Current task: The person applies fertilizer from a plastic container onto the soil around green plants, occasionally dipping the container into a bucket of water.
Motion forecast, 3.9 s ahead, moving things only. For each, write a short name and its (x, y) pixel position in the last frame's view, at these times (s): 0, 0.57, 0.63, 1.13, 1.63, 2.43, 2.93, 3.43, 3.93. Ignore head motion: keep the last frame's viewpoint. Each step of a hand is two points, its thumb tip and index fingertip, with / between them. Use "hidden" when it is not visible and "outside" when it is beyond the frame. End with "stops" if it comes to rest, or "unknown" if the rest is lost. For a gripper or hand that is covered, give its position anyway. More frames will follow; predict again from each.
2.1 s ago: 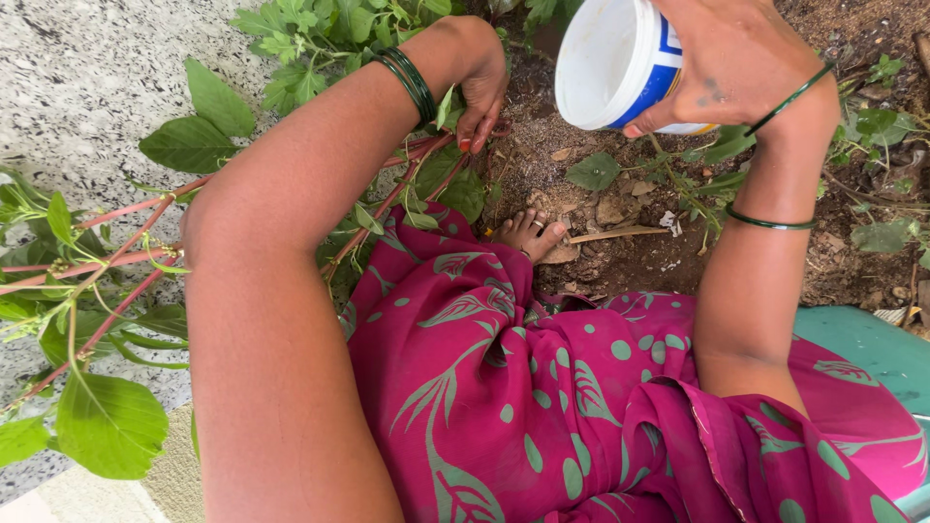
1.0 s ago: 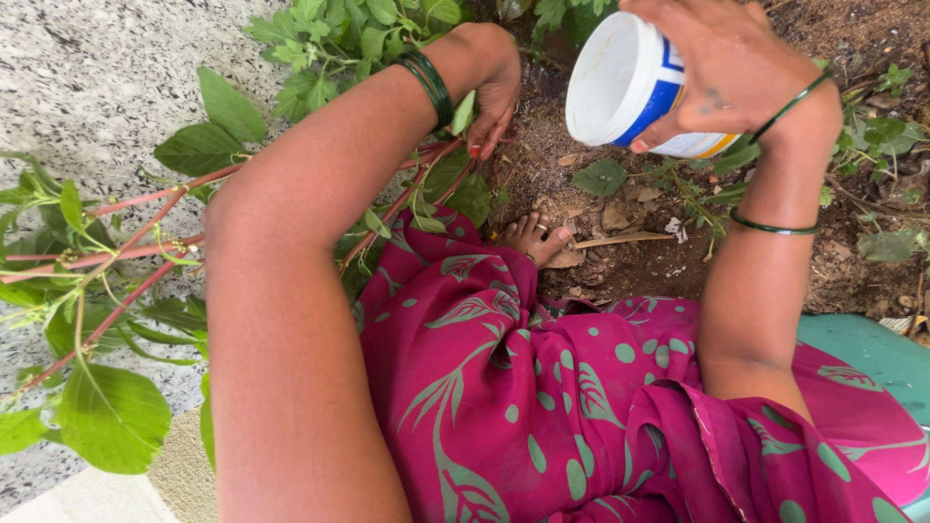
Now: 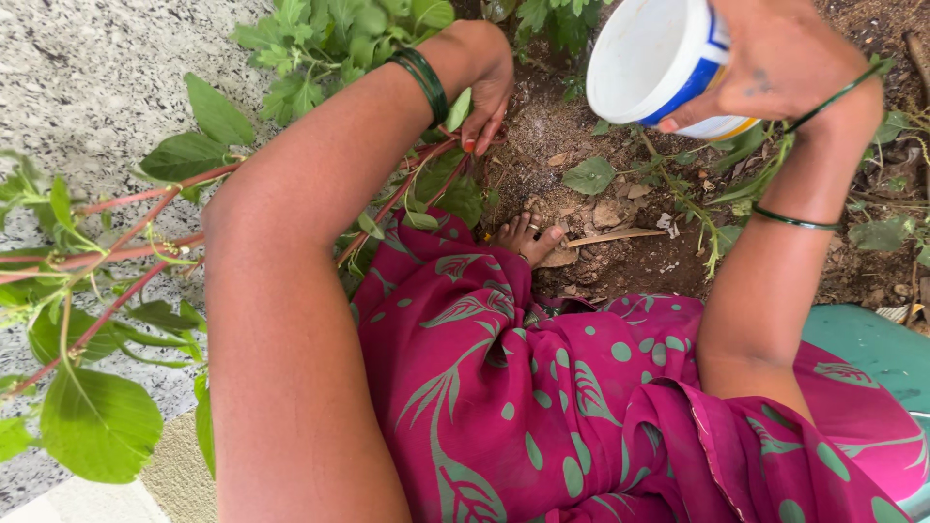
white plastic container with blue and yellow label: (601, 101) (607, 111) (609, 107) (665, 62) (669, 68) (612, 84) (618, 104) (619, 84) (617, 110)

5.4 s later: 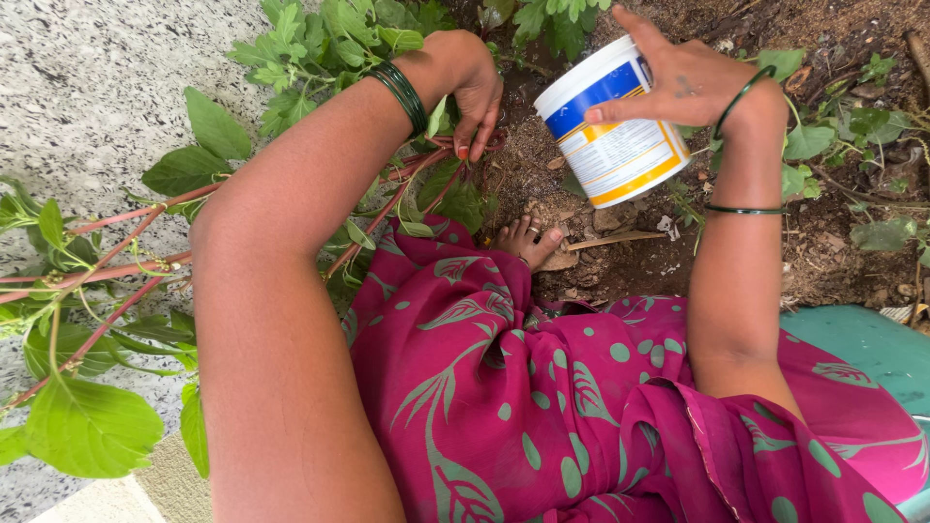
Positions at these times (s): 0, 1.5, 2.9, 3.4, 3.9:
white plastic container with blue and yellow label: (612, 122) (845, 93) hidden outside outside
left hand: (455, 157)/(473, 157) (456, 160)/(473, 162) (927, 376)/outside outside outside
right hand: (602, 127)/(630, 6) outside unknown

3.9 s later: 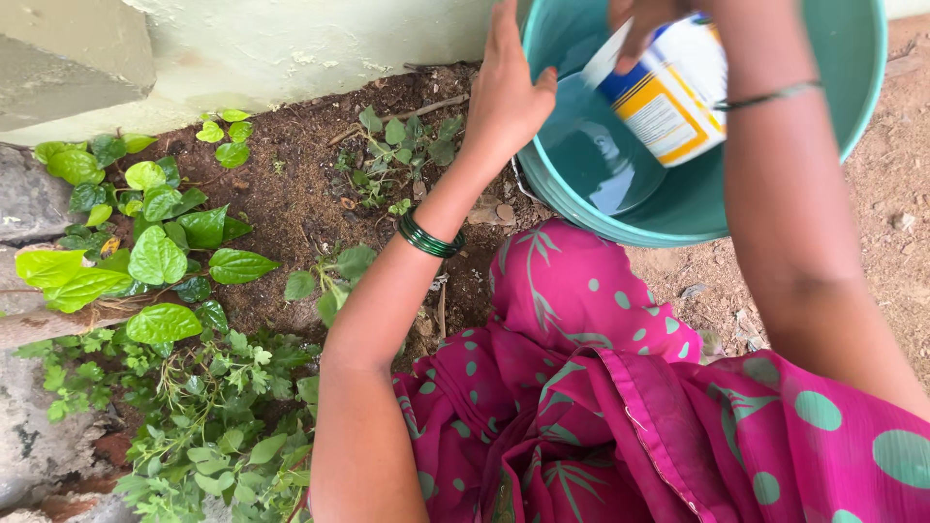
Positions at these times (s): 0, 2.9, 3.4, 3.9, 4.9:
white plastic container with blue and yellow label: (661, 92) (208, 303) (201, 384) (249, 401) (238, 381)
left hand: (547, 72)/outside (200, 300)/(164, 296) (214, 379)/(195, 377) (264, 381)/(253, 373) (256, 365)/(239, 361)

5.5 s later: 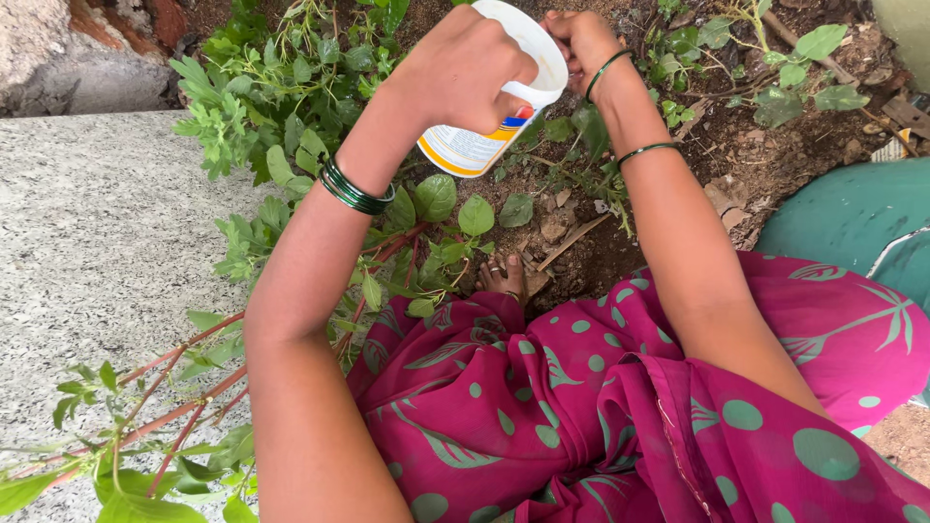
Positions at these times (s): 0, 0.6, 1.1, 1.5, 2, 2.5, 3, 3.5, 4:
white plastic container with blue and yellow label: (491, 99) (475, 112) (489, 124) (490, 114) (490, 110) (501, 133) (526, 115) (478, 167) (497, 142)
left hand: (520, 117)/(511, 89) (510, 111)/(525, 81) (531, 112)/(535, 82) (526, 113)/(543, 83) (526, 121)/(525, 92) (543, 120)/(543, 103) (551, 138)/(548, 115) (515, 160)/(528, 142) (499, 164)/(507, 148)
right hand: (552, 13)/(541, 33) (541, 48)/(538, 32) (535, 53)/(528, 43) (546, 32)/(550, 54) (593, 74)/(584, 65) (548, 60)/(541, 52) (566, 49)/(548, 45) (513, 130)/(509, 119) (537, 103)/(524, 97)

